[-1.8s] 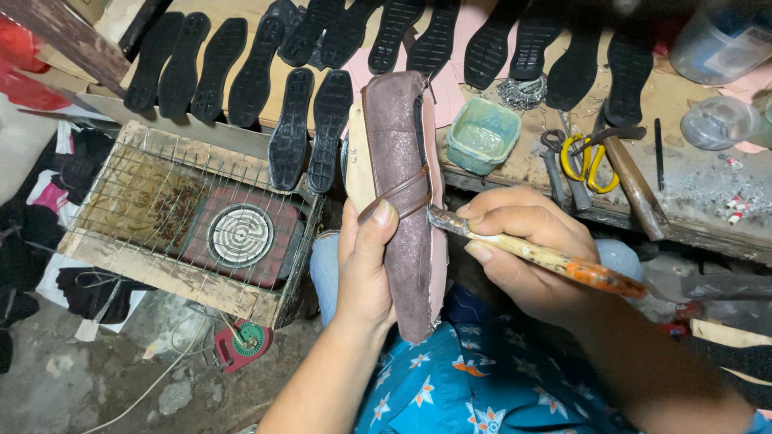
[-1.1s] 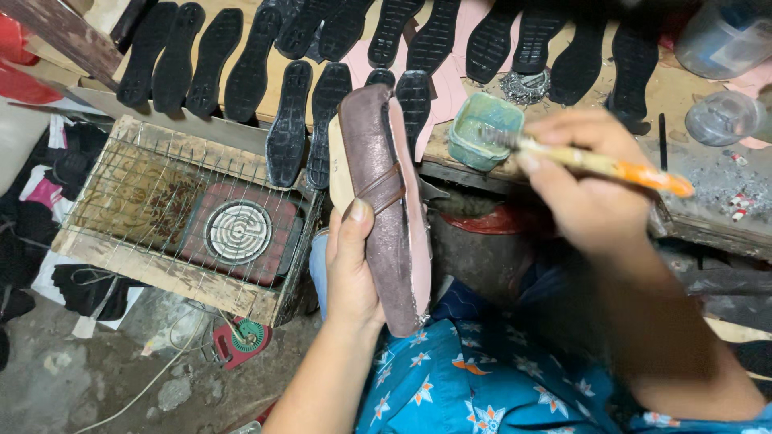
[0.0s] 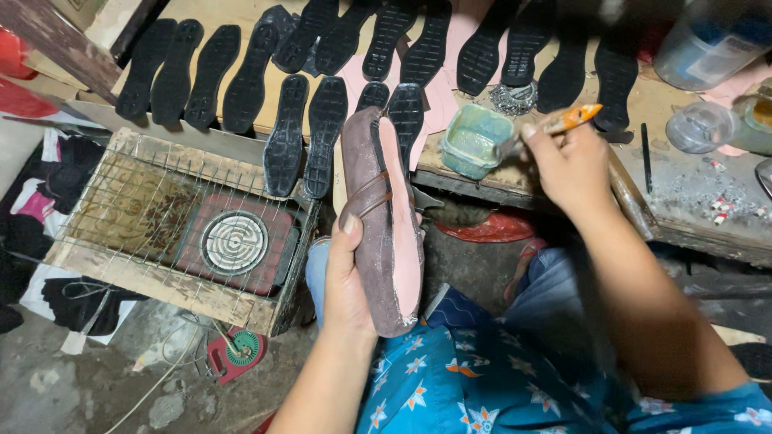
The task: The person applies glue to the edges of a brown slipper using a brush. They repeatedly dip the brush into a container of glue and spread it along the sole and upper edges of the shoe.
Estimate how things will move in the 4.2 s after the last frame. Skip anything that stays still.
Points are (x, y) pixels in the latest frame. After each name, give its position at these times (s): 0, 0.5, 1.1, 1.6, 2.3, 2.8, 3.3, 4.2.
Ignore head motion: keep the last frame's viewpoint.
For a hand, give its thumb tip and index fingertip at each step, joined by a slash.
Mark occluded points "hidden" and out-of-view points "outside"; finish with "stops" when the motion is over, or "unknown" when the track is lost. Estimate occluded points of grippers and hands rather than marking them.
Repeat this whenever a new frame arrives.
brown slipper on a last: (384, 219) (392, 205) (393, 213) (398, 213) (392, 213) (382, 205) (399, 211) (393, 209)
orange-tipped glue brush: (546, 130) (517, 215) (534, 254) (534, 250) (532, 245) (530, 286) (547, 244) (529, 272)
left hand: (353, 221)/(377, 192) (366, 215)/(386, 179) (381, 233)/(385, 187) (388, 237)/(382, 185) (376, 231)/(384, 191) (374, 230)/(364, 183) (387, 236)/(386, 182) (383, 226)/(374, 181)
right hand: (525, 128)/(522, 135) (496, 218)/(501, 199) (481, 260)/(486, 239) (479, 253)/(485, 233) (479, 255)/(485, 236) (471, 279)/(482, 255) (489, 242)/(499, 222) (470, 272)/(481, 246)

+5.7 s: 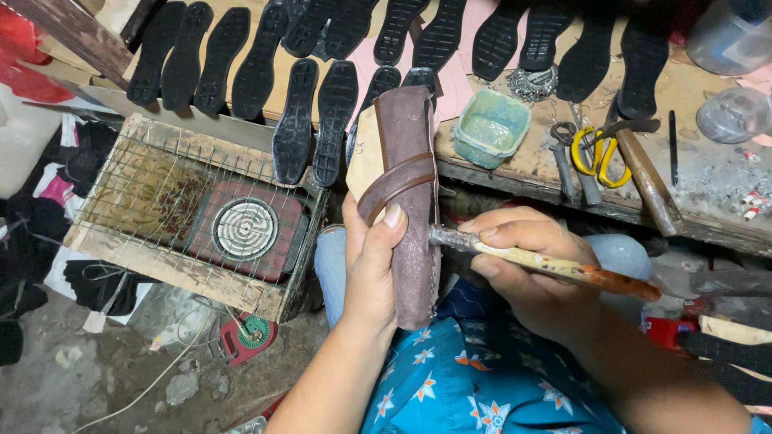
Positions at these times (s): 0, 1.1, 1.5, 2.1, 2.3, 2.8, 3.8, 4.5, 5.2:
brown slipper on a last: (401, 203) (413, 211) (406, 210) (409, 214) (412, 217) (407, 216) stops
orange-tipped glue brush: (543, 263) (548, 255) (540, 273) (554, 269) (541, 261) (537, 279) (536, 295) (536, 317) (525, 314)
left hand: (395, 212)/(381, 167) (398, 204)/(400, 182) (391, 200)/(397, 180) (390, 199)/(400, 186) (393, 202)/(402, 180) (389, 197)/(400, 183) stops
right hand: (482, 263)/(490, 238) (486, 253)/(496, 230) (481, 273)/(490, 248) (490, 265)/(502, 241) (482, 259)/(491, 234) (478, 279)/(488, 254) (477, 293)/(485, 267) (474, 310)/(480, 284) (470, 305)/(473, 283)

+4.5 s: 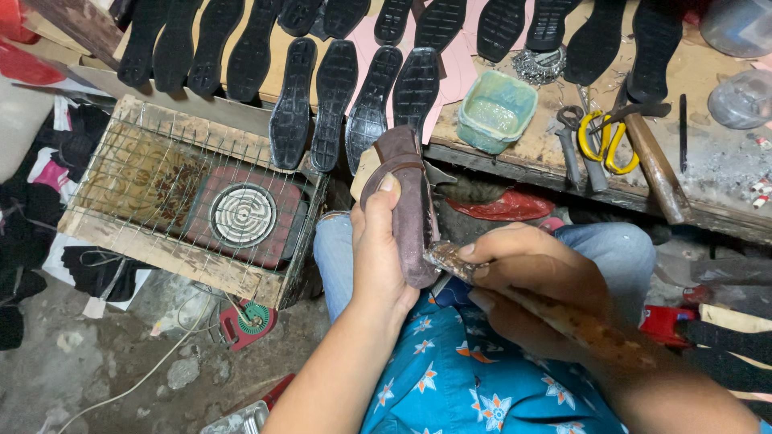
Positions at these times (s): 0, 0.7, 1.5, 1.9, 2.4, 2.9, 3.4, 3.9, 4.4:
brown slipper on a last: (407, 203) (405, 203) (407, 206) (408, 208) (411, 211) (439, 204) (412, 185) stops
orange-tipped glue brush: (539, 306) (529, 303) (523, 303) (521, 308) (531, 301) (584, 279) (542, 295) (549, 308) (539, 298)
left hand: (385, 183)/(395, 162) (386, 183)/(399, 165) (387, 182)/(409, 177) (385, 182)/(406, 172) (388, 182)/(416, 173) (399, 210)/(437, 169) (390, 219)/(403, 163) (397, 225)/(392, 163) (399, 229)/(389, 162)
right hand: (476, 298)/(483, 273) (472, 294)/(476, 271) (468, 292)/(474, 271) (468, 300)/(468, 279) (479, 292)/(488, 267) (512, 278)/(530, 252) (491, 295)/(509, 261) (496, 307)/(497, 277) (490, 291)/(496, 256)

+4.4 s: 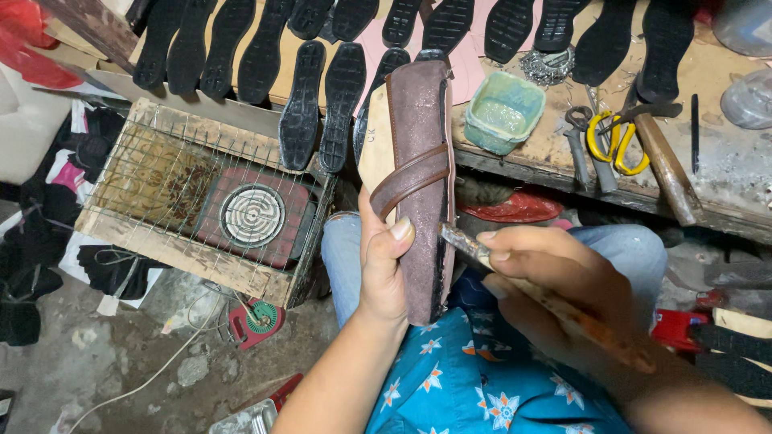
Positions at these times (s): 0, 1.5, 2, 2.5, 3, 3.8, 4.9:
brown slipper on a last: (415, 187) (397, 188) (397, 188) (396, 190) (373, 241) (335, 245) (413, 227)
orange-tipped glue brush: (545, 298) (525, 332) (531, 324) (536, 335) (625, 133) (533, 83) (581, 162)
left hand: (405, 228)/(396, 162) (387, 201)/(384, 162) (387, 201)/(386, 164) (387, 199)/(387, 171) (327, 203)/(384, 199) (292, 234)/(325, 220) (431, 279)/(386, 175)
right hand: (497, 291)/(502, 255) (473, 329)/(476, 298) (484, 314)/(485, 298) (482, 317)/(483, 310) (570, 130)/(587, 117) (509, 93)/(520, 80) (572, 174)/(563, 152)

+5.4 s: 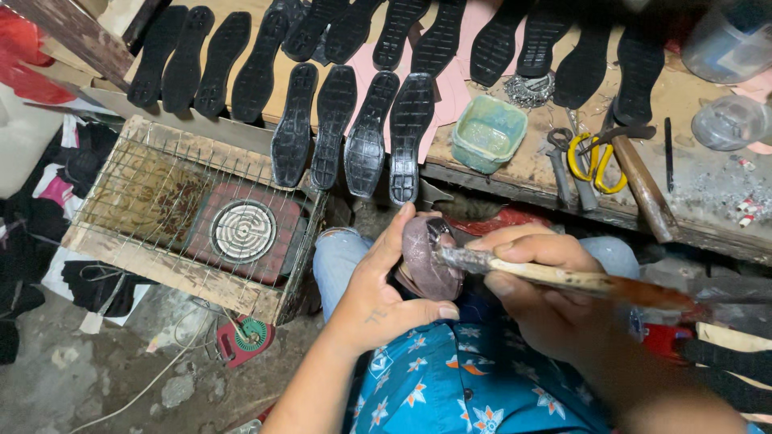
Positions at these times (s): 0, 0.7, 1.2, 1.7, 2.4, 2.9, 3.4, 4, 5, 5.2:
brown slipper on a last: (429, 257) (436, 273) (432, 271) (425, 266) (427, 265) (429, 263) (430, 263) (430, 265) stops
orange-tipped glue brush: (564, 278) (582, 270) (577, 285) (575, 294) (563, 298) (559, 299) (558, 299) (560, 284) (543, 286) (542, 288)
left hand: (450, 316)/(414, 203) (451, 331)/(430, 228) (450, 329)/(426, 222) (445, 326)/(413, 213) (449, 324)/(413, 207) (451, 323)/(410, 205) (452, 321)/(411, 201) (450, 314)/(402, 193) stops
right hand: (497, 277)/(506, 253) (506, 271)/(518, 247) (505, 282)/(510, 259) (506, 290)/(510, 268) (501, 294)/(501, 268) (504, 297)/(506, 269) (501, 295)/(500, 266) (501, 276)/(506, 251) (489, 279)/(491, 257) (491, 283)/(492, 260)

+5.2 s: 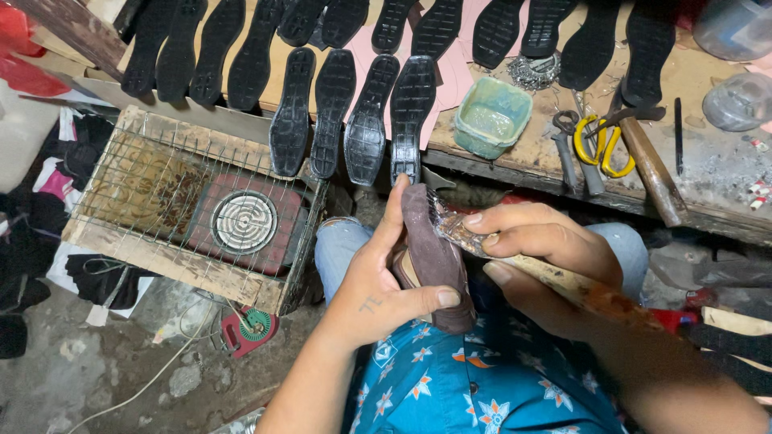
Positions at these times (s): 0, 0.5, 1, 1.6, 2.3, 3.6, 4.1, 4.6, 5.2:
brown slipper on a last: (434, 257) (434, 254) (440, 253) (437, 253) (432, 251) (368, 276) (371, 253) (399, 247) (418, 242)
orange-tipped glue brush: (549, 275) (549, 281) (566, 265) (557, 271) (558, 282) (501, 99) (540, 84) (562, 134) (550, 194)
left hand: (452, 302)/(403, 180) (447, 295)/(399, 175) (448, 286)/(390, 163) (444, 285)/(388, 162) (438, 279)/(381, 161) (303, 244)/(364, 201) (313, 235)/(372, 212) (357, 256)/(386, 200) (409, 270)/(400, 195)
right hand: (496, 271)/(497, 247) (498, 279)/(498, 254) (506, 257)/(511, 233) (496, 264)/(500, 243) (504, 280)/(504, 258) (479, 108)/(487, 88) (524, 85)/(531, 79) (553, 127)/(546, 125) (512, 197)/(518, 179)

